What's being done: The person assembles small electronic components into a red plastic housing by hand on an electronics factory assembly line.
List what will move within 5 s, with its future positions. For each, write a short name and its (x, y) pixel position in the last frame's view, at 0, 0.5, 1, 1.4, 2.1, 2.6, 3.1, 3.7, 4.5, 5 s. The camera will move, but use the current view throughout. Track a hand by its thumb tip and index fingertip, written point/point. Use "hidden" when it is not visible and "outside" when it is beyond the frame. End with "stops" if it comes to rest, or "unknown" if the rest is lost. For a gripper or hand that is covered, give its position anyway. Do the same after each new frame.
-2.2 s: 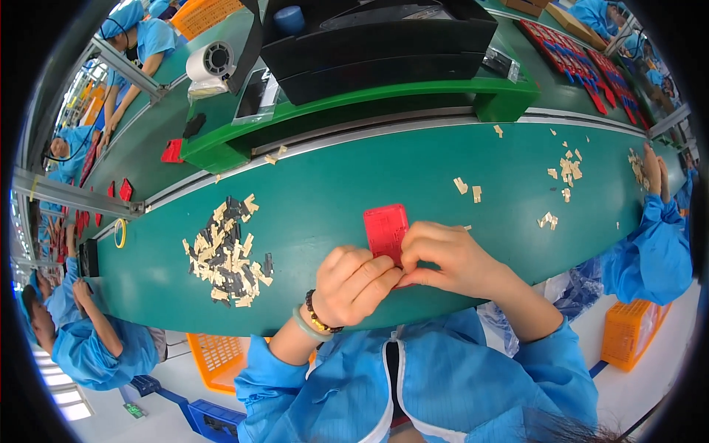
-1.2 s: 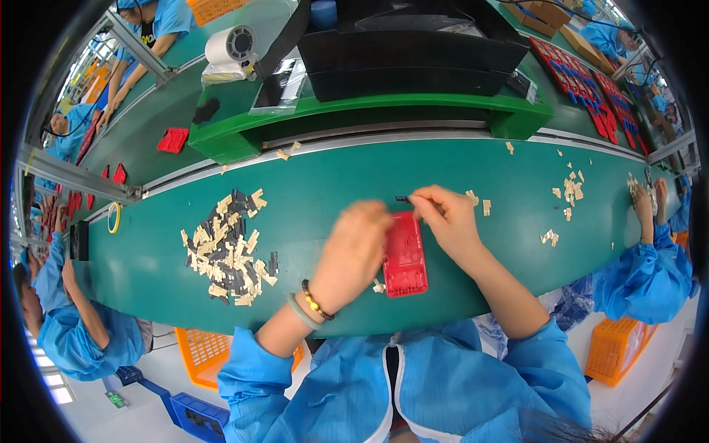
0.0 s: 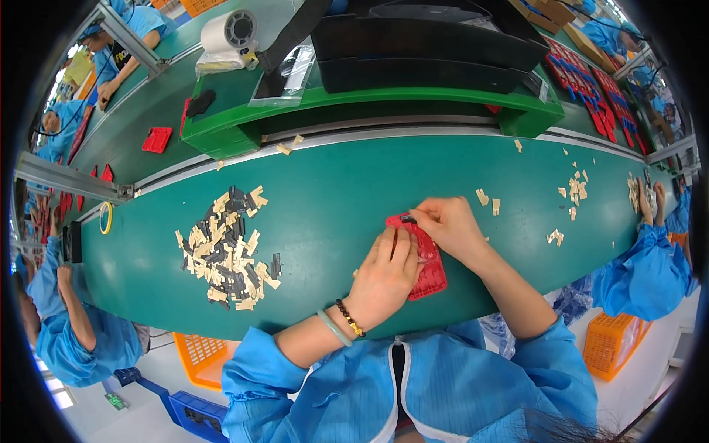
red plastic housing: (418, 256) (417, 256) (420, 258) (418, 256) (416, 254) (426, 262) (426, 275) (421, 269) (435, 267) (273, 202)
right hand: (413, 212)/(416, 218) (410, 213)/(418, 221) (409, 229)/(416, 228) (441, 202)/(441, 195) (433, 233)/(418, 222) (460, 208)/(450, 198) outside unknown

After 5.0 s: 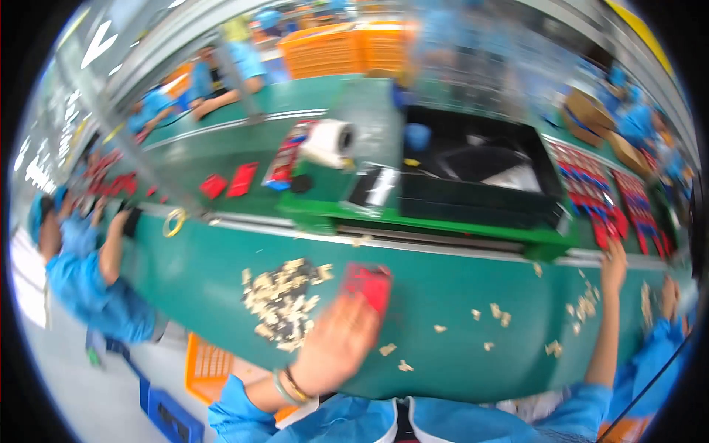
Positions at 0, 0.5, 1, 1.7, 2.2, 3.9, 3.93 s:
red plastic housing: (363, 299) (234, 185) (226, 204) stops
red plastic housing: (602, 233) (602, 233) (594, 224) (424, 342) (426, 345) (435, 334) (435, 334)
black adhesive strip: hidden hidden hidden hidden (285, 258) (415, 309) (415, 312)
left hand: (353, 332)/(362, 306) (233, 212)/(231, 190) (269, 302)/(261, 279) (277, 280)/(275, 268) (283, 262)/(278, 259) (414, 323)/(415, 318) (412, 320)/(414, 316)
right hand: (605, 254)/(606, 238) (592, 257)/(594, 238) (589, 238)/(588, 233) (437, 364)/(436, 347) (435, 366)/(431, 347) (429, 312)/(429, 304) (426, 313)/(424, 307)

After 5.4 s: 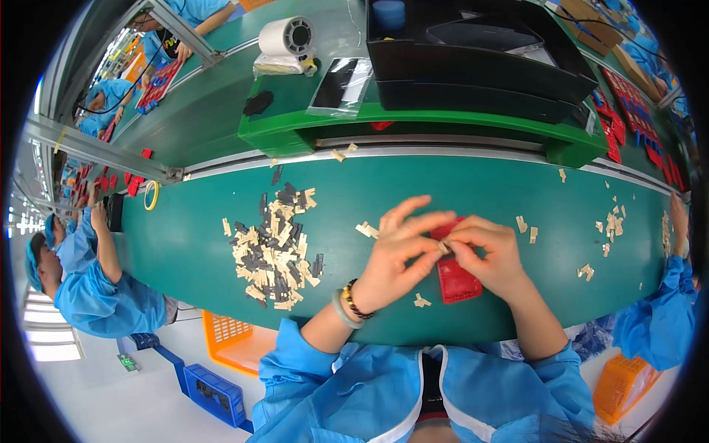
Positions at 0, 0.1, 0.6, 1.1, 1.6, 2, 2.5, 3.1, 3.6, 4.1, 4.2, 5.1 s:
black adhesive strip: (443, 247) (458, 275) (440, 259) (425, 228) (429, 226) (448, 223) (449, 223) (445, 225) (446, 227) (444, 226) (442, 227) (450, 223)
beige backing paper: hidden (477, 206) (503, 178) stops
left hand: (435, 250)/(437, 248) (445, 274)/(444, 270) (435, 266)/(435, 260) (411, 234)/(424, 212) (422, 235)/(435, 206) (453, 271)/(451, 245) (452, 269)/(451, 246) (452, 269)/(451, 246) (453, 270)/(450, 247) (450, 269)/(451, 246) (449, 269)/(449, 247) (448, 266)/(449, 239)
right hand: (454, 243)/(451, 237) (486, 212)/(483, 205) (441, 270)/(452, 256) (458, 227)/(461, 208) (440, 235)/(445, 229) (451, 221)/(453, 225) (453, 219)/(455, 223) (449, 223)/(452, 226) (451, 224)/(453, 226) (450, 226)/(454, 227) (449, 225)/(454, 227) (469, 234)/(466, 221)

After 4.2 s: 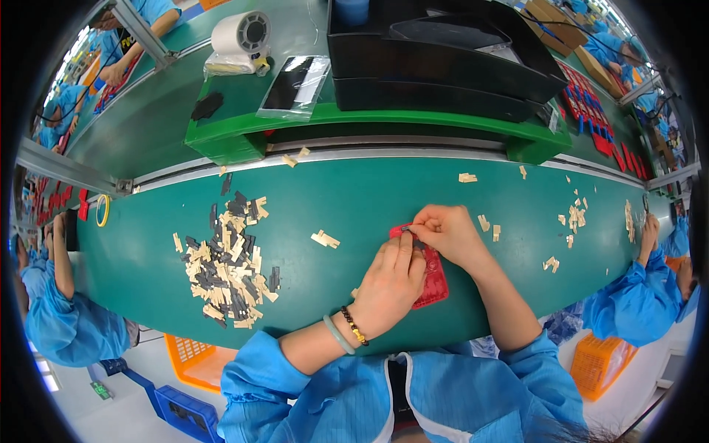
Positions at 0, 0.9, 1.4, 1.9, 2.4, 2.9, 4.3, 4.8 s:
red plastic housing: (421, 265) (431, 266) (432, 272) (455, 133) (333, 111) (186, 115) stops
red plastic housing: hidden (620, 149) (620, 149) (602, 155) (591, 159) (582, 162) (419, 263) (419, 263)
black adhesive strip: hidden hidden hidden hidden (327, 240) (378, 209) (417, 258) (410, 255)
left hand: (416, 272)/(415, 249) (415, 269)/(414, 242) (415, 248)/(414, 222) (290, 212)/(289, 190) (316, 238)/(315, 233) (373, 214)/(369, 209) (416, 276)/(415, 272) (402, 261)/(403, 256)
right hand: (413, 227)/(418, 228) (434, 236)/(430, 222) (423, 306)/(424, 291) (446, 141)/(447, 130) (554, 144)/(552, 135) (576, 163)/(579, 159) (483, 186)/(480, 180) (417, 257)/(421, 241)

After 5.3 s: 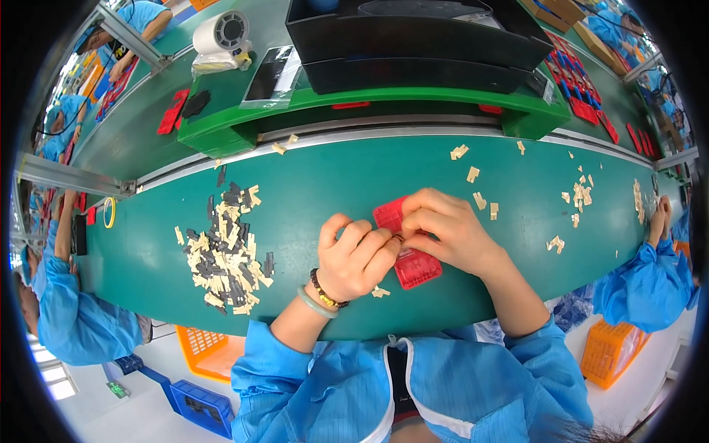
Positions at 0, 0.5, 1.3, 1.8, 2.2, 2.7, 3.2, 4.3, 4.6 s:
red plastic housing: (408, 244) (408, 244) (408, 244) (408, 246) (409, 244) (409, 245) (376, 271) (165, 136) (165, 136)
black adhesive strip: (399, 238) (394, 211) (396, 207) (393, 207) (399, 203) hidden hidden hidden hidden
red plastic housing: hidden hidden hidden hidden hidden hidden hidden (553, 102) (563, 114)
left hand: (394, 244)/(392, 240) (369, 226)/(390, 202) (415, 255)/(404, 236) (412, 253)/(403, 237) (413, 251)/(406, 227) (412, 226)/(405, 200) (404, 239)/(393, 216) (185, 214)/(187, 209) (198, 217)/(201, 218)
right hand: (407, 242)/(414, 233) (401, 225)/(398, 197) (399, 201)/(404, 203) (399, 204)/(405, 207) (415, 216)/(413, 202) (426, 283)/(424, 266) (436, 268)/(431, 258) (564, 116)/(564, 108) (571, 129)/(571, 121)

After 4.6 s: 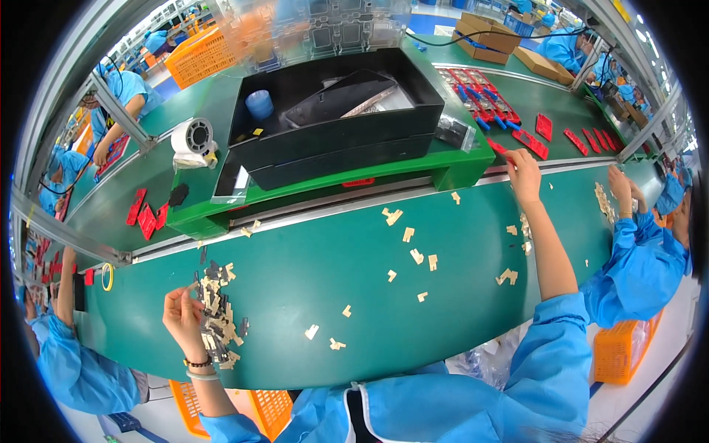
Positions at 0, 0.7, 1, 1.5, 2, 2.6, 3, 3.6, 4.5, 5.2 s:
red plastic housing: (501, 151) (530, 148) (495, 218) (357, 293) (357, 293) (357, 293) (357, 293) (357, 293) (367, 290) (367, 290)
black adhesive strip: (192, 288) (284, 268) (317, 265) (323, 274) (332, 290) (342, 308) (341, 307) (336, 279) (356, 259) (357, 259)
left hand: (185, 291)/(188, 292) (275, 274)/(277, 271) (307, 265)/(312, 260) (313, 279)/(317, 275) (329, 296)/(333, 291) (336, 312)/(333, 306) (334, 314)/(334, 307) (324, 290)/(320, 264) (368, 300)/(358, 276) (368, 299)/(358, 276)
right hand: (510, 162)/(508, 155) (536, 160)/(538, 152) (495, 236)/(498, 224) (334, 281)/(337, 270) (337, 290)/(332, 282) (377, 258)/(377, 250) (345, 316)/(353, 303) (345, 282)/(347, 281) (357, 253)/(363, 256) (358, 252)/(363, 255)

